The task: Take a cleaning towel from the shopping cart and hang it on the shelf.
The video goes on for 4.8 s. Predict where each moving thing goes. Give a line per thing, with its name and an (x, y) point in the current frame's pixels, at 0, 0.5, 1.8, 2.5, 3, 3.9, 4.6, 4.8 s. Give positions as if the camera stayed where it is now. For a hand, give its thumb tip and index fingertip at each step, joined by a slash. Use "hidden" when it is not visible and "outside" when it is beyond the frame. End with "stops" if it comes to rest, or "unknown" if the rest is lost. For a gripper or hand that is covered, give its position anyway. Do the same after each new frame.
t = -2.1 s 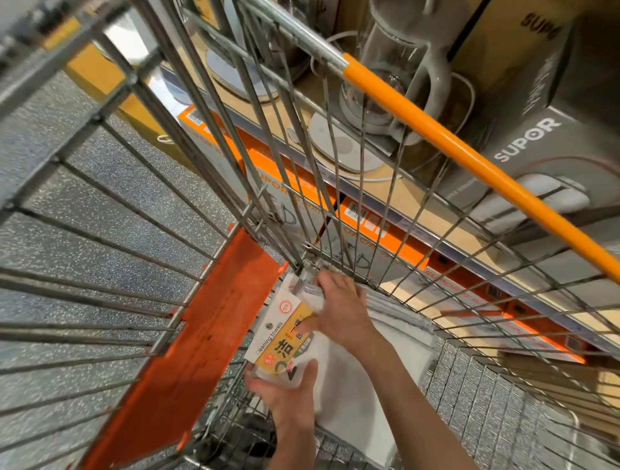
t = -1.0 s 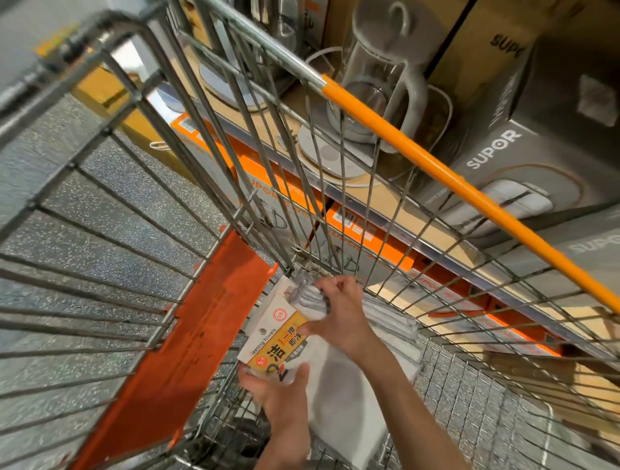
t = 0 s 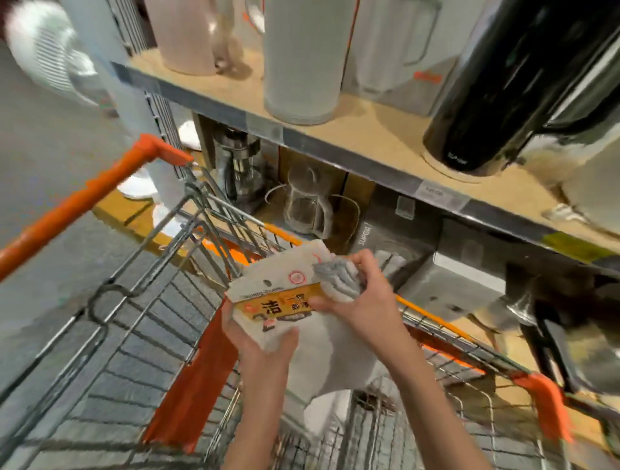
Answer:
white cleaning towel with yellow label: (305, 339) (493, 282) hidden hidden hidden hidden hidden hidden

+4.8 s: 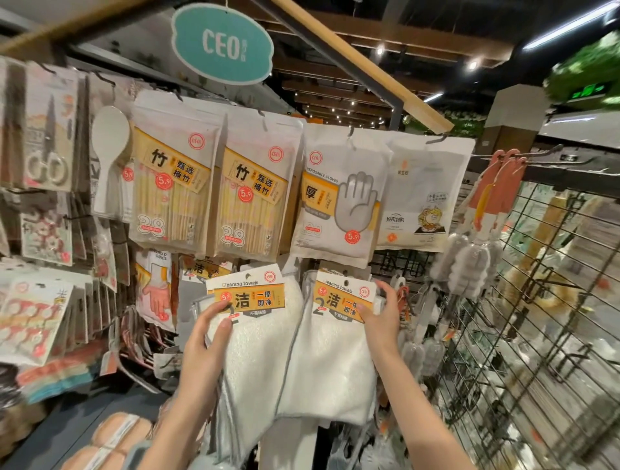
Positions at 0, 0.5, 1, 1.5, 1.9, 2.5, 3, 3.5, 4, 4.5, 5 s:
white cleaning towel with yellow label: (331, 351) (344, 340) (339, 322) (341, 311) (344, 325) hidden hidden hidden hidden hidden hidden
white cleaning towel with yellow label: (254, 351) (264, 345) (267, 350) (274, 351) (286, 356) (293, 362) (307, 362) (315, 360) (324, 359) (333, 350) (342, 322)
white cleaning towel with yellow label: hidden hidden hidden hidden hidden hidden hidden hidden (260, 360) (264, 356) (271, 347)
left hand: (230, 318)/(233, 300) (232, 312)/(234, 293) (236, 315)/(238, 297) (246, 315)/(247, 296) (258, 317)/(260, 297) (264, 319)/(227, 283) (278, 323)/(265, 298) (265, 313)/(263, 289) (258, 319)/(251, 289) (247, 322)/(243, 292) (243, 314)/(236, 285)
right hand: (357, 304)/(372, 281) (360, 301)/(361, 290) (356, 293)/(356, 278) (350, 293)/(356, 277) (314, 294)/(319, 273) (305, 301)/(327, 288) (325, 299)/(345, 290) (338, 297)/(359, 289) (354, 309)/(369, 302) (360, 305)/(362, 296) (357, 296)/(354, 281)

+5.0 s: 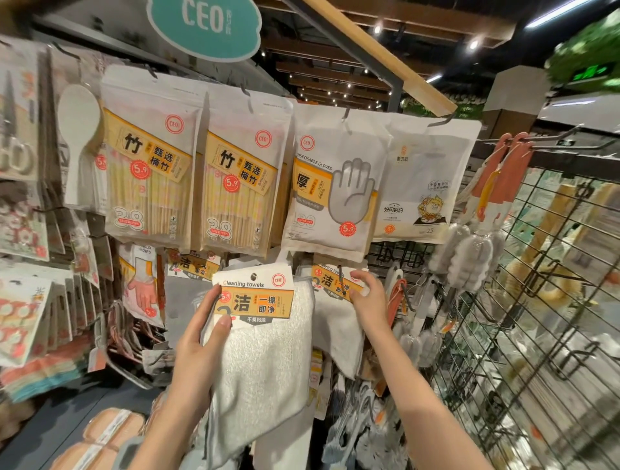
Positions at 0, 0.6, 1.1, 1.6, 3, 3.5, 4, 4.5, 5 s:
white cleaning towel with yellow label: (337, 318) (337, 305) (342, 318) hidden hidden hidden hidden hidden hidden
white cleaning towel with yellow label: (260, 351) (264, 351) (278, 358) (287, 370) (305, 370) (317, 362) (324, 350) (332, 338) (330, 315)
white cleaning towel with yellow label: hidden hidden hidden hidden hidden (244, 363) (243, 357) (244, 351) (248, 350)
left hand: (229, 315)/(220, 284) (236, 311)/(228, 282) (249, 317)/(242, 285) (257, 320)/(224, 280) (257, 321)/(252, 298) (250, 322)/(242, 295) (233, 324)/(226, 297) (224, 321)/(215, 294) (228, 319)/(218, 292)
right hand: (353, 290)/(349, 275) (346, 286)/(349, 272) (310, 292)/(309, 271) (305, 309)/(319, 301) (330, 303)/(337, 291) (348, 302)/(357, 289) (352, 300)/(365, 278) (358, 302)/(368, 289) (339, 297)/(344, 276)

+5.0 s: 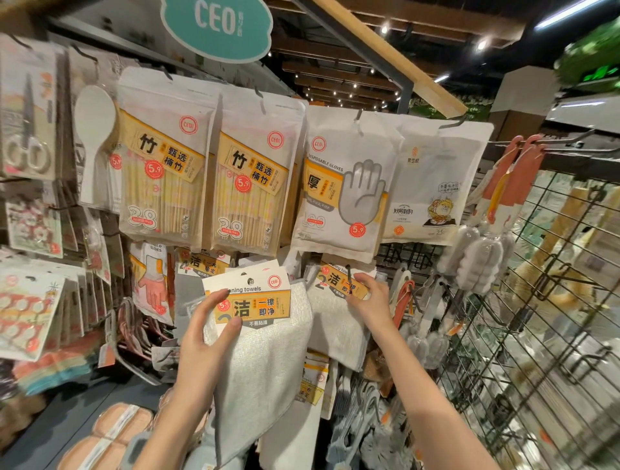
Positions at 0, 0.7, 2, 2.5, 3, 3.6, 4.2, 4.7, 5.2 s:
white cleaning towel with yellow label: (339, 315) (364, 298) (364, 298) (364, 298) (364, 298) (364, 298) hidden hidden hidden
white cleaning towel with yellow label: (260, 349) (291, 378) outside outside outside (365, 402) (332, 354) (329, 347) (321, 326)
white cleaning towel with yellow label: hidden hidden hidden hidden (282, 389) (249, 369) (235, 357) (244, 361) (237, 357)
left hand: (240, 318)/(231, 291) (267, 327)/(258, 297) (285, 353)/(281, 325) (282, 362)/(280, 332) (269, 339)/(267, 307) (223, 324)/(224, 294) (208, 313)/(211, 283) (218, 316)/(219, 288) (211, 316)/(214, 287)
right hand: (348, 298)/(352, 277) (299, 314)/(312, 277) (350, 336)/(370, 321) (367, 341)/(384, 327) (376, 349)/(391, 328) (372, 318)/(389, 296) (363, 299)/(378, 280) (362, 297)/(359, 288) (352, 303)/(359, 277)

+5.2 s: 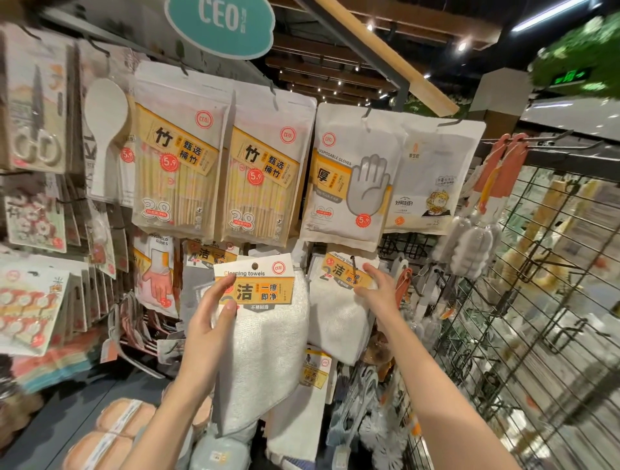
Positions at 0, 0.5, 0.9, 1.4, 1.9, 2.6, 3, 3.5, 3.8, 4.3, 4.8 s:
white cleaning towel with yellow label: (262, 337) (274, 340) (280, 345) (293, 358) (321, 352) (344, 342) (353, 341) (352, 321) (358, 320) (346, 310) (359, 302)
white cleaning towel with yellow label: hidden hidden hidden hidden hidden (280, 361) (286, 347) (293, 338) (288, 336) (283, 338) (304, 337)
left hand: (235, 300)/(236, 274) (249, 298)/(250, 273) (255, 305)/(254, 278) (274, 315)/(264, 278) (269, 308)/(269, 280) (277, 307)/(271, 282) (263, 302)/(254, 278) (260, 294)/(248, 271) (255, 296)/(244, 273) (252, 297)/(241, 273) (277, 296)/(270, 274)
right hand: (357, 290)/(363, 265) (327, 277)/(326, 264) (293, 295)/(308, 268) (306, 304)/(335, 287) (339, 296)/(363, 279) (365, 292)/(381, 275) (376, 296)/(387, 282) (367, 286)/(376, 271) (371, 285)/(383, 271) (364, 282)/(360, 269) (363, 279)/(365, 265)

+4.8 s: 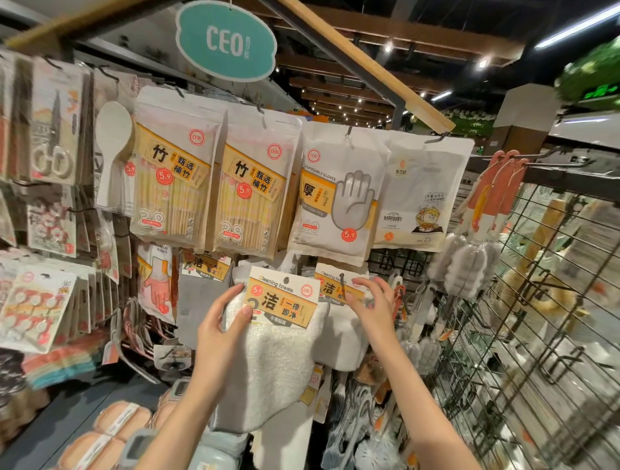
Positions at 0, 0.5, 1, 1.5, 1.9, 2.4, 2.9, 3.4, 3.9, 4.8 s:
white cleaning towel with yellow label: (268, 349) (315, 351) (331, 337) (332, 315) (333, 321) (337, 323) hidden hidden hidden hidden
left hand: (252, 306)/(246, 285) (296, 313)/(302, 296) (312, 311)/(322, 293) (326, 318)/(325, 287) (323, 325)/(317, 291) (205, 344)/(206, 302) outside unknown
right hand: (345, 294)/(349, 281) (340, 319)/(345, 302) (358, 311)/(355, 295) (358, 320)/(356, 294) (349, 317)/(359, 290) (218, 332)/(228, 297) outside unknown

